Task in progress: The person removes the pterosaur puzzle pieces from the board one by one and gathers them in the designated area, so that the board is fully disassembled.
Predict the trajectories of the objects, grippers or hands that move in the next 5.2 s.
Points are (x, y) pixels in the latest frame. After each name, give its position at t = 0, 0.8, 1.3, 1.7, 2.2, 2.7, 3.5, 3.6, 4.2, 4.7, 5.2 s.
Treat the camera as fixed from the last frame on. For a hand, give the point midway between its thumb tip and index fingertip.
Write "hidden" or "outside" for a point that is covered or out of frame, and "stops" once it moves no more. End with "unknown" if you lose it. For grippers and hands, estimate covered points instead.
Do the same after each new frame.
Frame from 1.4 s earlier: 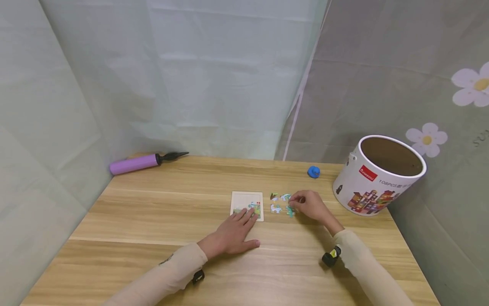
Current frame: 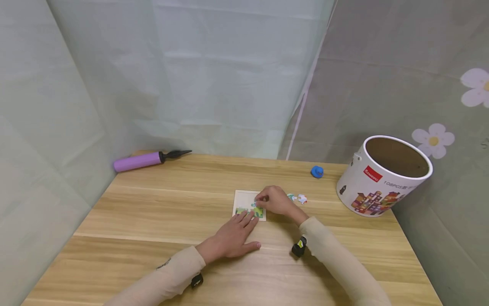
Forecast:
blue, white and green puzzle piece: (258, 206) (257, 206) (257, 205) (257, 205) (257, 205) (264, 202) (294, 204) (297, 206) (305, 211) stops
right hand: (247, 203) (247, 204) (248, 203) (248, 201) (248, 201) (256, 197) (287, 202) (289, 203) (298, 207) (297, 208) (288, 202)

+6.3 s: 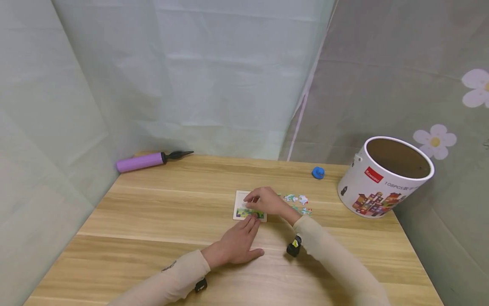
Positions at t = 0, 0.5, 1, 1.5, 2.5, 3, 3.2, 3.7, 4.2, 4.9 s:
green puzzle corner piece with dark patch: (241, 212) (241, 213) (241, 212) (241, 212) (273, 213) (279, 220) stops
right hand: (237, 204) (233, 209) (232, 210) (233, 207) (265, 207) (272, 217) (271, 218) (271, 218) (269, 212) (249, 208)

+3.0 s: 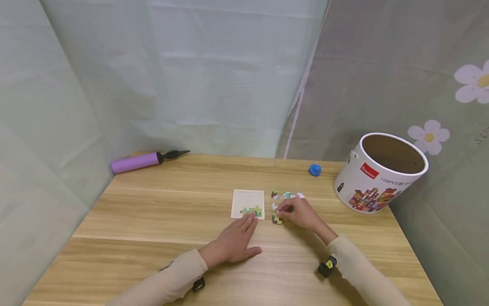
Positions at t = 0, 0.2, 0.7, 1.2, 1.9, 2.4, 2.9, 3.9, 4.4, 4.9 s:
green puzzle edge piece: (248, 210) (248, 210) (248, 210) (248, 210) (248, 210) (247, 212) (246, 212) (261, 205) (283, 209) (291, 217)
right hand: (269, 215) (269, 216) (268, 217) (266, 211) (246, 207) (237, 209) (236, 210) (254, 199) (273, 205) (282, 214)

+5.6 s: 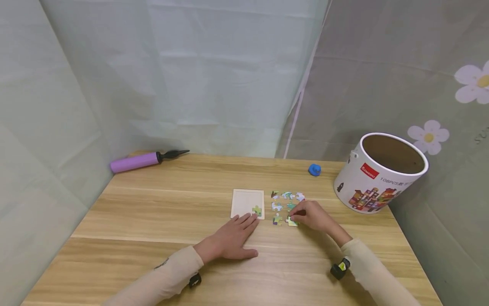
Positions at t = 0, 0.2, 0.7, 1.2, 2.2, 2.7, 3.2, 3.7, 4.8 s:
yellow-green and teal puzzle corner piece: (257, 210) (257, 210) (257, 210) (257, 210) (257, 212) (257, 212) (258, 212) (262, 208) (304, 217)
right hand: (282, 218) (282, 218) (271, 210) (252, 207) (248, 210) (248, 209) (248, 210) (255, 204) (297, 212)

